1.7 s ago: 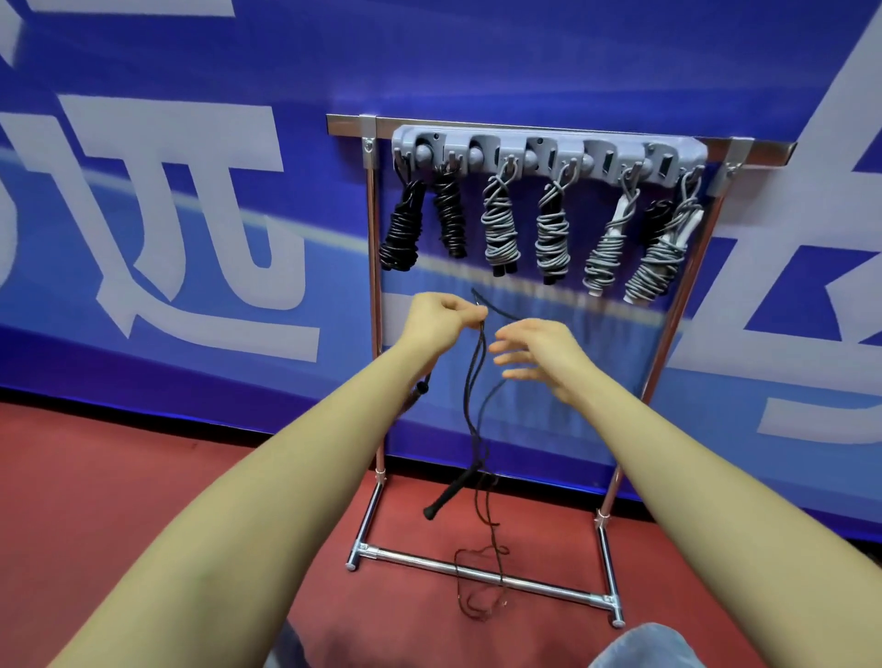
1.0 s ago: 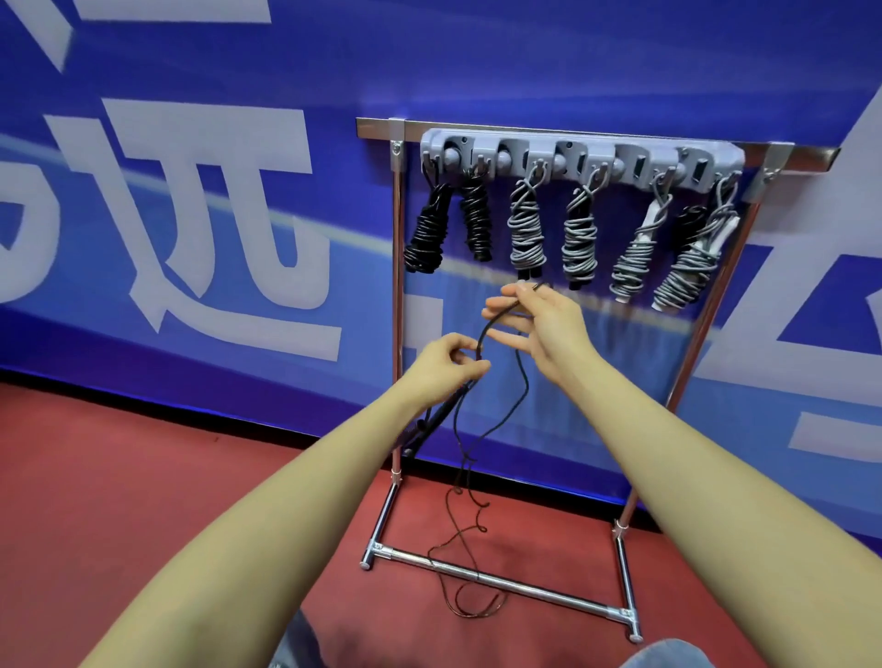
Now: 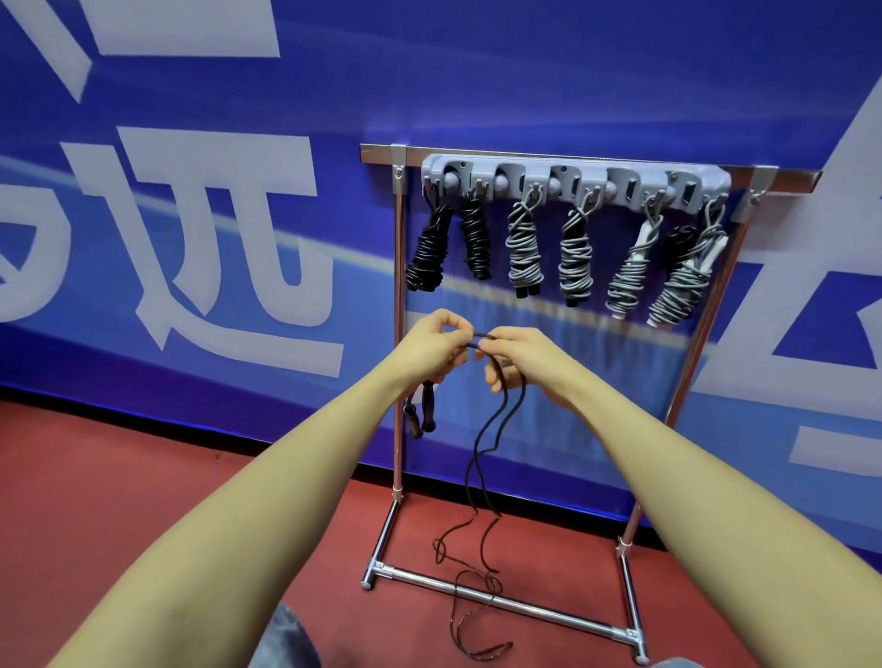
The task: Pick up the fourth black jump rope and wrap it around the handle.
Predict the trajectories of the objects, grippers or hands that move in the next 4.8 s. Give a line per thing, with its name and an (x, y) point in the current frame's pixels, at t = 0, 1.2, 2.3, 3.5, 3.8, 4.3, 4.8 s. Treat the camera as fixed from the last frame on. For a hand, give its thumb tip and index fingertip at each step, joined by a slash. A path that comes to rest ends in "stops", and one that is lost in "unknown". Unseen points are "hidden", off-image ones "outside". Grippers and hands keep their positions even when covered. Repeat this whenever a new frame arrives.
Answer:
black jump rope: (485, 379) (473, 366) (466, 340) (465, 373) (465, 383) (470, 374) (487, 377)
left hand: (470, 329)/(469, 334) (460, 375)/(444, 377) (457, 349)/(460, 343) (466, 329)/(463, 345) (459, 338)/(456, 352) (454, 341)/(442, 341) (457, 388)/(455, 378)
right hand: (481, 339)/(478, 360) (474, 351)/(481, 375) (478, 321)/(478, 332) (491, 359)/(493, 397) (495, 359)/(486, 414) (528, 350)/(516, 385) (533, 365)/(532, 334)

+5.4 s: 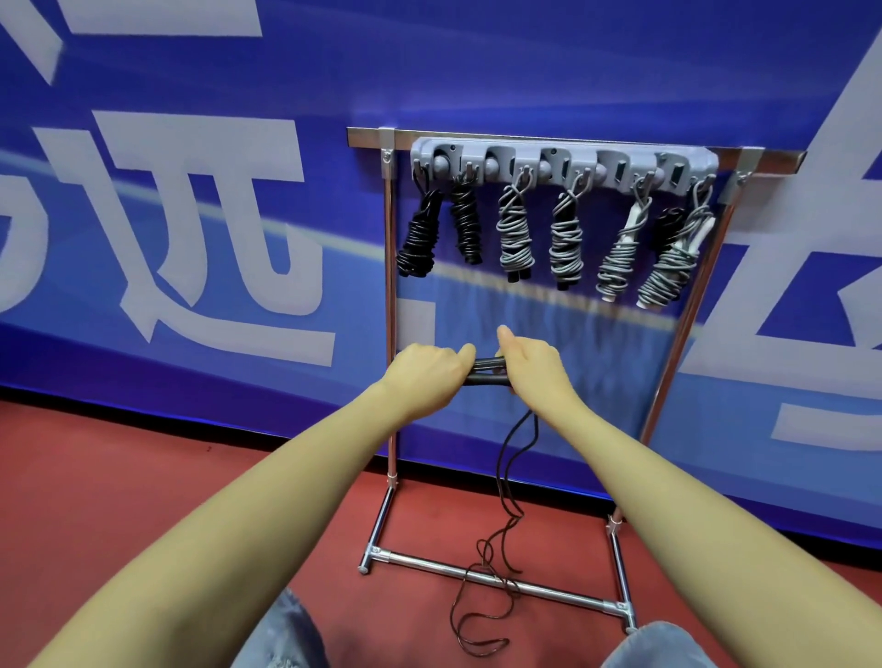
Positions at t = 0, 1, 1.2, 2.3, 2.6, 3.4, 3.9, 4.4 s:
black jump rope: (480, 369) (452, 343) (453, 354) (462, 365) (453, 414) (484, 371) (470, 378) (484, 400)
left hand: (443, 361)/(451, 360) (406, 359)/(419, 349) (409, 361)/(421, 354) (420, 386)/(431, 369) (413, 410)/(425, 404) (432, 376)/(448, 369) (424, 384)/(439, 378) (445, 381)/(455, 379)
right hand: (503, 329)/(507, 371) (493, 374)/(490, 379) (518, 364)/(502, 360) (473, 419)/(484, 427) (484, 401)/(474, 407) (483, 400)/(479, 412) (488, 388)/(488, 393) (476, 371)/(501, 364)

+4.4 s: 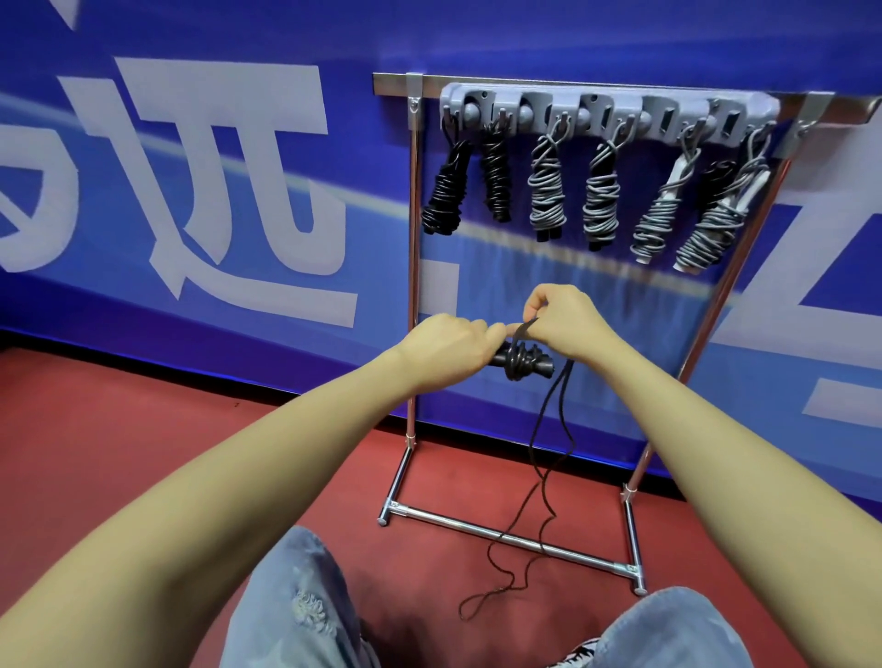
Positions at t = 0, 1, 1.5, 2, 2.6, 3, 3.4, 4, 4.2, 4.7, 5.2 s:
black jump rope: (510, 358) (489, 339) (491, 359) (498, 265) (479, 339) (499, 373) (497, 250) (492, 311) (481, 307) (484, 350) (517, 236)
left hand: (470, 338)/(481, 336) (443, 331)/(456, 331) (458, 344)/(445, 346) (472, 275)/(455, 282) (431, 322)/(434, 330) (465, 342)/(453, 349) (492, 272)/(472, 255) (451, 313)/(453, 303) (441, 302)/(446, 296) (415, 331)/(437, 327) (507, 264)/(485, 249)
right hand: (503, 329)/(528, 323) (511, 316)/(499, 313) (490, 315)/(501, 347) (499, 333)/(526, 351) (509, 304)/(494, 304) (493, 299)/(527, 312) (514, 305)/(532, 326) (516, 317)/(491, 315) (529, 345)/(509, 320) (502, 301)/(500, 312) (520, 287)/(538, 312)

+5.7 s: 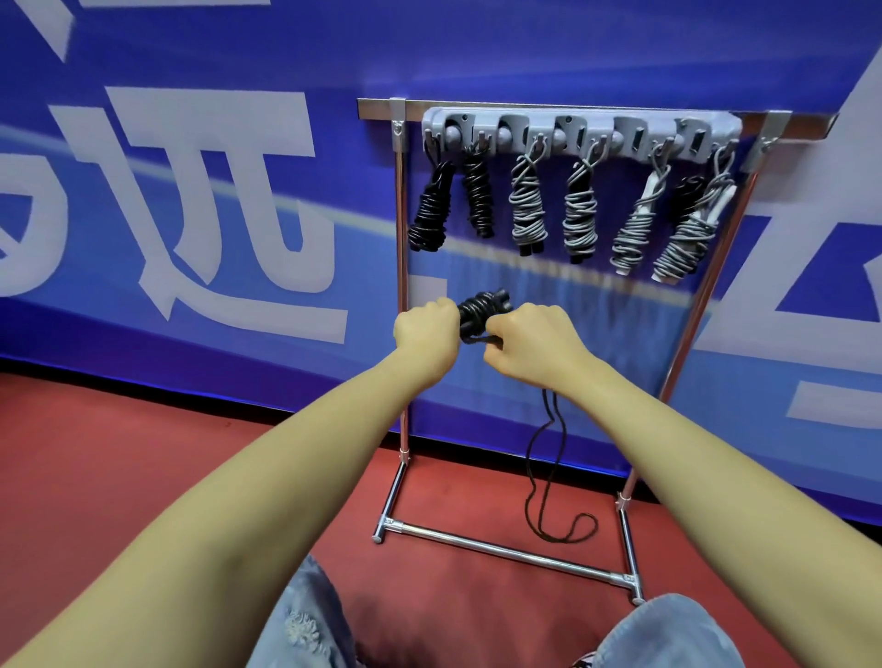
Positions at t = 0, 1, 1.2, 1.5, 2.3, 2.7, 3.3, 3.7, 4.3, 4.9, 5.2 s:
black jump rope: (477, 313) (498, 295) (465, 265) (451, 307) (468, 383) (477, 280) (463, 320) (461, 361) (463, 356) (467, 317) (461, 316)
left hand: (436, 328)/(435, 316) (497, 319)/(478, 311) (467, 293)/(447, 286) (427, 327)/(416, 325) (412, 367)/(428, 362) (482, 311)/(457, 292) (420, 337)/(418, 322) (424, 344)/(429, 351) (425, 337)/(434, 272) (480, 355)/(469, 298) (470, 349)/(448, 315)
right hand: (495, 338)/(507, 345) (503, 328)/(506, 344) (492, 329)/(512, 358) (479, 354)/(494, 363) (485, 345)/(490, 354) (487, 317)/(496, 318) (482, 351)/(471, 352) (471, 355)/(476, 357) (461, 359)/(454, 356) (482, 337)/(472, 317) (489, 346)/(470, 337)

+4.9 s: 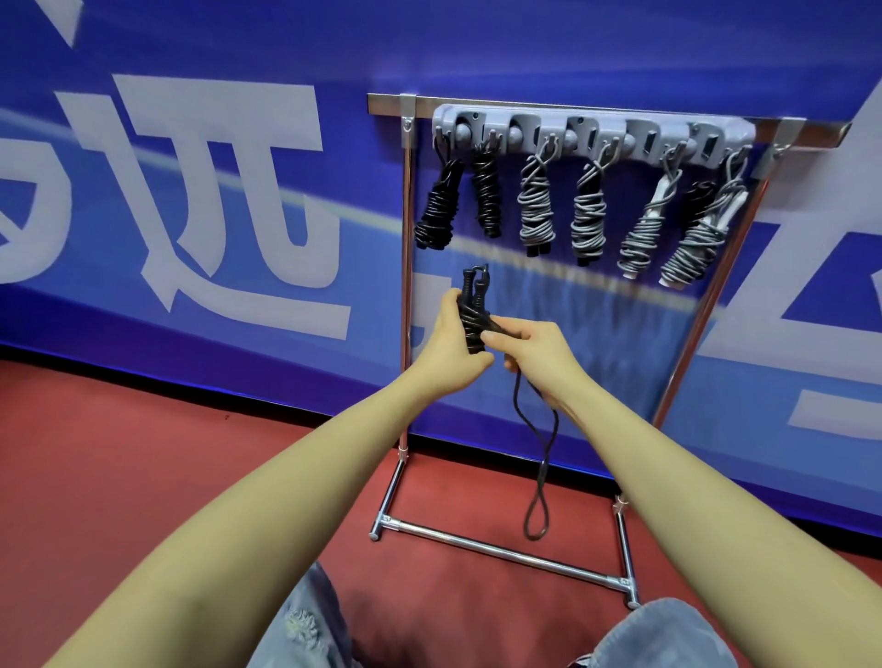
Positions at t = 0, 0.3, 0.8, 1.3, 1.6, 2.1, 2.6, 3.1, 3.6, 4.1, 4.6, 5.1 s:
black jump rope: (474, 317) (467, 315) (474, 319) (471, 363) (466, 343) (468, 316) (477, 299) (476, 314) (472, 306) (475, 307) (474, 293) (472, 307)
left hand: (486, 356)/(476, 298) (475, 349)/(454, 314) (460, 349)/(468, 324) (456, 362)/(450, 350) (451, 350)/(445, 338) (475, 344)/(471, 316) (463, 326)/(463, 280) (488, 337)/(461, 310) (459, 327)/(456, 288) (493, 328)/(461, 276) (462, 315)/(459, 283) (486, 336)/(466, 292)
right hand: (488, 337)/(479, 317) (495, 346)/(476, 337) (483, 356)/(481, 362) (483, 322)/(487, 324) (476, 329)/(490, 334) (481, 304)/(489, 317) (478, 303)/(477, 317) (488, 309)/(484, 310) (484, 315)/(471, 316) (491, 298)/(483, 303) (477, 299)/(474, 303) (497, 309)/(493, 315)

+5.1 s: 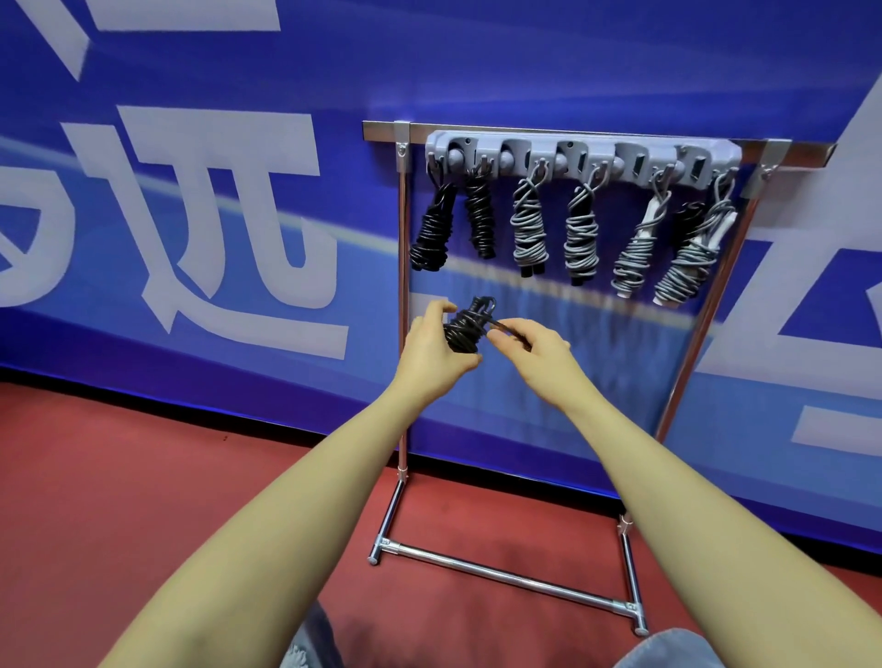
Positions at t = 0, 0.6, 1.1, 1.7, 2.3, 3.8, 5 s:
black jump rope: (464, 329) (472, 319) (473, 337) (465, 327) (463, 331) (485, 310) (498, 307)
left hand: (479, 358)/(460, 314) (484, 342)/(466, 297) (495, 357)/(476, 303) (462, 350)/(459, 317) (477, 352)/(465, 319) (484, 338)/(468, 282) (496, 336)/(477, 276)
right hand: (489, 331)/(486, 338) (476, 313)/(477, 314) (483, 319)/(477, 323) (483, 341)/(477, 337) (506, 329)/(490, 317) (498, 323)/(491, 311) (503, 318)/(495, 295)

